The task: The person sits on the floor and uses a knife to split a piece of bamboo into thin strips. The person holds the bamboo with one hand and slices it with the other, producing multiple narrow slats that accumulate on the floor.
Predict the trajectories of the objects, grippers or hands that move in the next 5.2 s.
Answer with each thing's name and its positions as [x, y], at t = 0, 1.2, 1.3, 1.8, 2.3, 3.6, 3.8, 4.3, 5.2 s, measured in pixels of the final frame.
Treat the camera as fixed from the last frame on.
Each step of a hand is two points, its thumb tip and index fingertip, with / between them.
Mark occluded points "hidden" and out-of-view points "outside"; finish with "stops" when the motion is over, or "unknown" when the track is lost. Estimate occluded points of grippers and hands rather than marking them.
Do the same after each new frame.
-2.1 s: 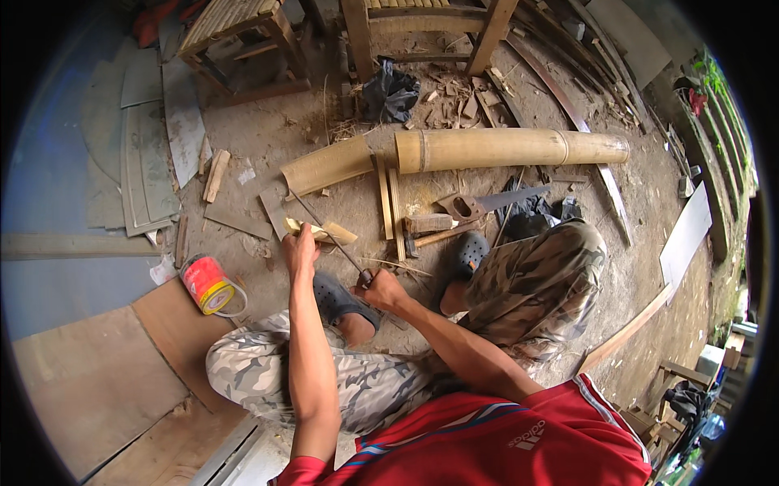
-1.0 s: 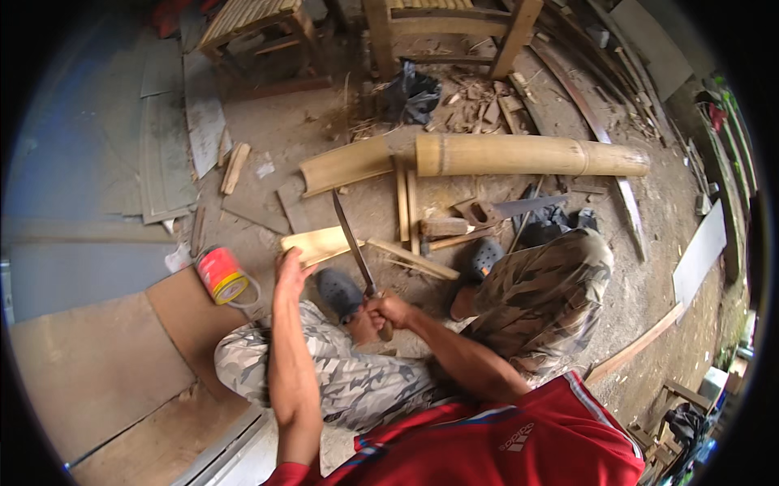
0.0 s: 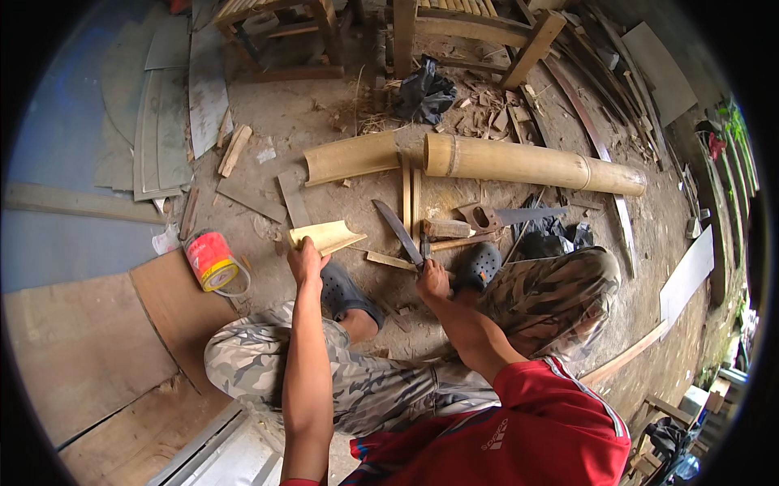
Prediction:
long knife with dark handle: [400, 234] [428, 169] [423, 173] [376, 235] [359, 240] [364, 239] [364, 239] [360, 238] [352, 236]
short curved bamboo piece: [326, 238] [333, 232] [336, 229] [341, 225] [338, 227] [337, 224] [339, 223] [341, 226] [340, 229]
narrow bamboo slat: [394, 262] [393, 203] stops
left hand: [308, 235]/[309, 235] [328, 225]/[324, 220] [334, 223]/[325, 218] [335, 223]/[323, 214] [329, 225]/[311, 212] [337, 223]/[315, 211] [339, 225]/[317, 211] [340, 228]/[320, 213] [340, 234]/[321, 218]
right hand: [424, 273]/[425, 265] [432, 213]/[441, 211] [425, 222]/[438, 219] [403, 293]/[415, 287] [400, 293]/[409, 287] [402, 291]/[411, 283] [402, 291]/[411, 284] [397, 290]/[406, 281] [384, 287]/[396, 282]

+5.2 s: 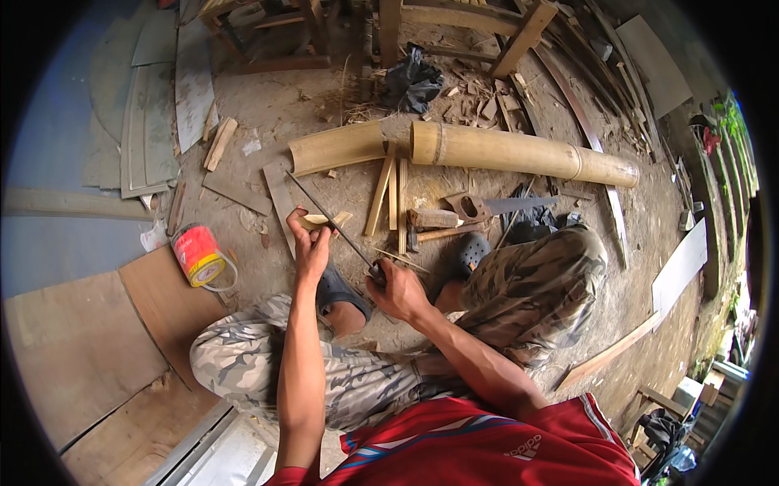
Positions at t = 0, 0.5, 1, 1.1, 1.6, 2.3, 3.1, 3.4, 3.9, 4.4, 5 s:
long knife with dark handle: [336, 227] [333, 227] [344, 221] [345, 219] [346, 216] [347, 215] [333, 212] [335, 202] [318, 191] [327, 191] [301, 180]
short curved bamboo piece: [325, 221] [326, 222] [336, 222] [338, 220] [339, 227] [337, 220] [316, 226] [313, 213] [303, 208] [311, 205] [287, 198]
left hand: [325, 226]/[305, 210] [314, 218]/[291, 210] [324, 215]/[309, 212] [322, 215]/[313, 214] [322, 218]/[322, 229] [320, 219]/[321, 234] [261, 199]/[285, 224] [247, 205]/[269, 218] [248, 206]/[260, 212] [249, 206]/[268, 213] [255, 207]/[268, 211]
right hand: [369, 280]/[382, 274] [369, 275]/[381, 274] [372, 272]/[384, 269] [372, 271]/[384, 269] [376, 269]/[387, 269] [376, 273]/[388, 272] [365, 269]/[379, 268] [362, 261]/[376, 260] [356, 250]/[371, 247] [351, 244]/[363, 231] [346, 253]/[336, 210]

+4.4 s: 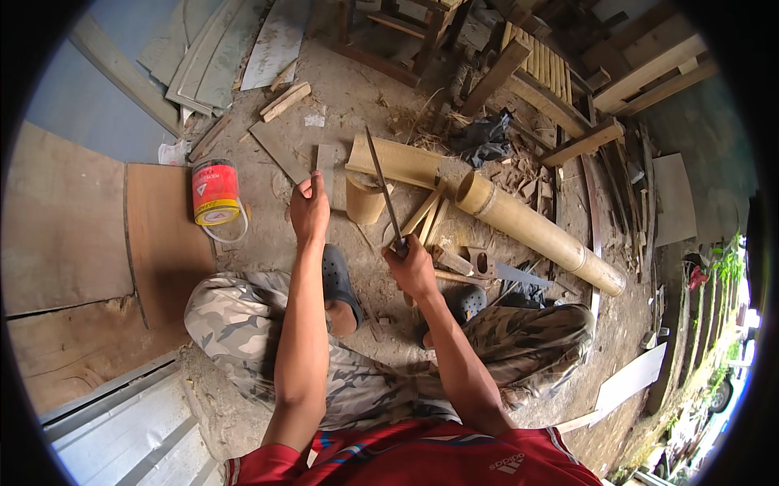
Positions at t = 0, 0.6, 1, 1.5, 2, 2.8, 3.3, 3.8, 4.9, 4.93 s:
long knife with dark handle: [386, 194] [391, 174] [403, 185] [399, 186] [405, 192] [407, 181] [401, 190] [397, 194] stops
short curved bamboo piece: [365, 200] [369, 183] [381, 199] [381, 200] [387, 200] [389, 194] [385, 205] [382, 206] [373, 208] [375, 203]
right hand: [388, 251]/[400, 245] [400, 257]/[410, 216] [411, 252]/[420, 212] [404, 258]/[412, 215] [406, 257]/[419, 216] [413, 252]/[423, 210] [407, 264]/[416, 222] [403, 265]/[410, 223] [398, 274]/[406, 237] [399, 273]/[407, 235]

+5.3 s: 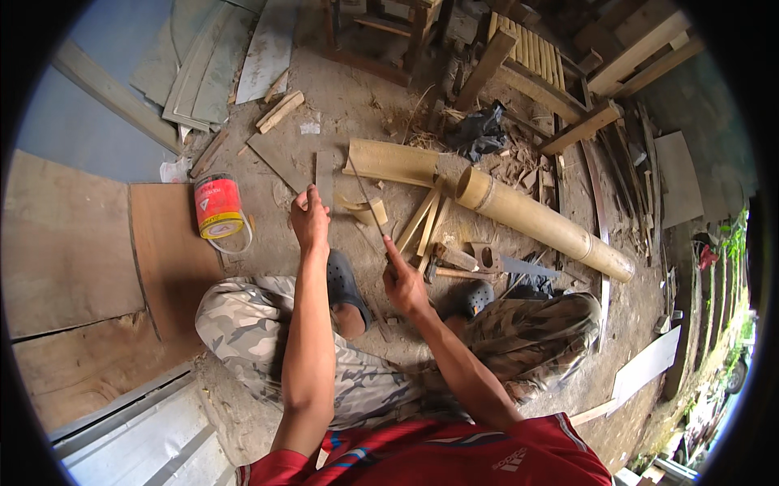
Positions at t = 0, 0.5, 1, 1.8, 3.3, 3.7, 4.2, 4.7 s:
long knife with dark handle: [371, 210] [384, 202] [398, 198] [408, 182] [400, 190] [392, 192] [387, 203] [384, 209]
short curved bamboo piece: [363, 211] [369, 211] [382, 201] [388, 188] [385, 198] [382, 204] [378, 214] [374, 217]
right hand: [394, 274]/[391, 237] [397, 269]/[401, 231] [405, 268]/[407, 228] [411, 257]/[421, 219] [407, 259]/[414, 220] [404, 260]/[409, 223] [401, 273]/[404, 236] [399, 277]/[402, 240]

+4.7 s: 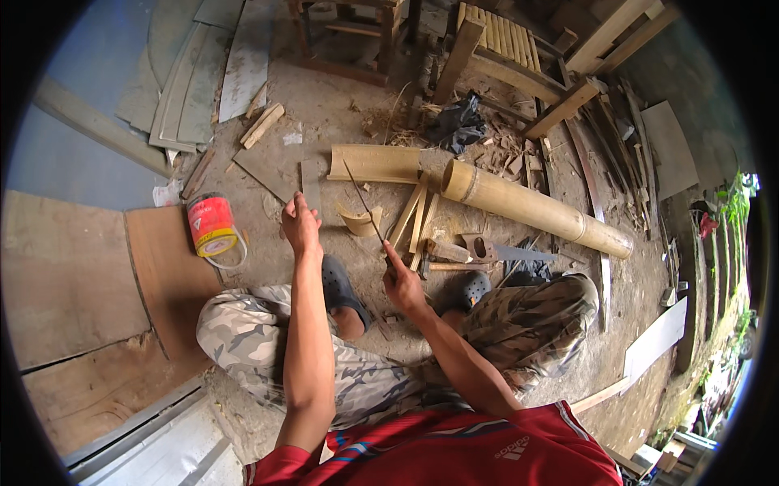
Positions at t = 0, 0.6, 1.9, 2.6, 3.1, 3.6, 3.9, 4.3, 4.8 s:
long knife with dark handle: [369, 214] [367, 221] [408, 233] [399, 216] [438, 203] [476, 171] [469, 191] [383, 225] [383, 237]
short curved bamboo piece: [360, 222] [359, 225] [351, 220] [354, 244] [360, 239] [366, 221] [364, 230] stops
narrow bamboo slat: hidden hidden [407, 248] [398, 247] [418, 216] [423, 236] stops
left hand: [297, 193]/[301, 196] [346, 209]/[338, 220] [338, 229]/[334, 230] [348, 269]/[343, 274] [356, 261]/[349, 270] [363, 238]/[355, 230] [367, 220]/[363, 223] [366, 218]/[363, 224] [363, 230]/[358, 220]
right hand: [391, 278]/[389, 241] [369, 273]/[389, 280] [407, 277]/[412, 275] [417, 259]/[419, 256] [419, 246]/[426, 244] [456, 211]/[462, 211] [465, 228]/[474, 233] [404, 295]/[419, 287] [401, 302]/[413, 295]

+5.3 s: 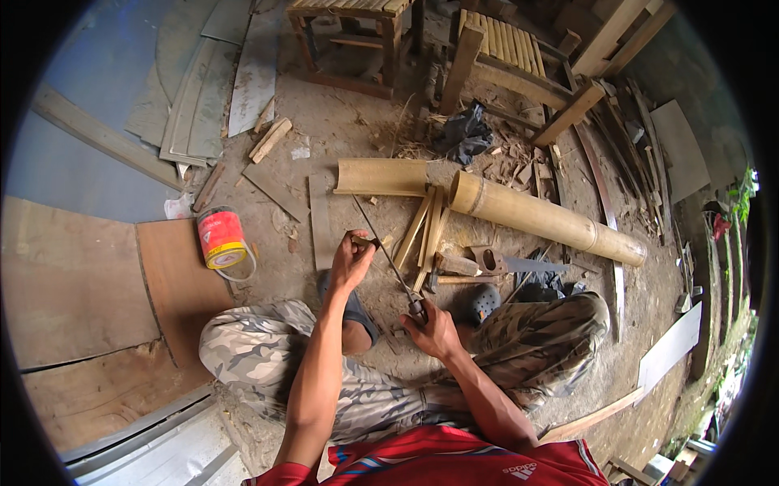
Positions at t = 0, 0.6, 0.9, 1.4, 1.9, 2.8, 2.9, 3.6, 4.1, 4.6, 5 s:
long knife with dark handle: [385, 250] [385, 253] [382, 253] [375, 242] [369, 242] [375, 243] [374, 245] [371, 244] [373, 237] [382, 221] [385, 219]
short curved bamboo piece: [370, 243] [370, 242] [367, 241] [366, 241] [361, 246] [363, 241] [362, 242] [358, 243] [362, 233] [366, 220] [374, 222]
left hand: [371, 246]/[365, 236] [364, 233]/[360, 232] [362, 231]/[355, 232] [353, 231]/[350, 236] [345, 229]/[343, 229] [321, 222]/[345, 235] [325, 226]/[345, 238] [322, 231]/[344, 232] [296, 236]/[316, 226] [295, 231]/[308, 223] [347, 218]/[349, 213]
right hand: [404, 318]/[419, 314] [402, 311]/[415, 309] [396, 310]/[411, 308] [388, 298]/[403, 300] [389, 299]/[400, 304] [393, 303]/[402, 306] [392, 304]/[400, 308] [394, 303]/[403, 305] [398, 292]/[404, 288] [398, 290]/[414, 289] [401, 275]/[412, 274]

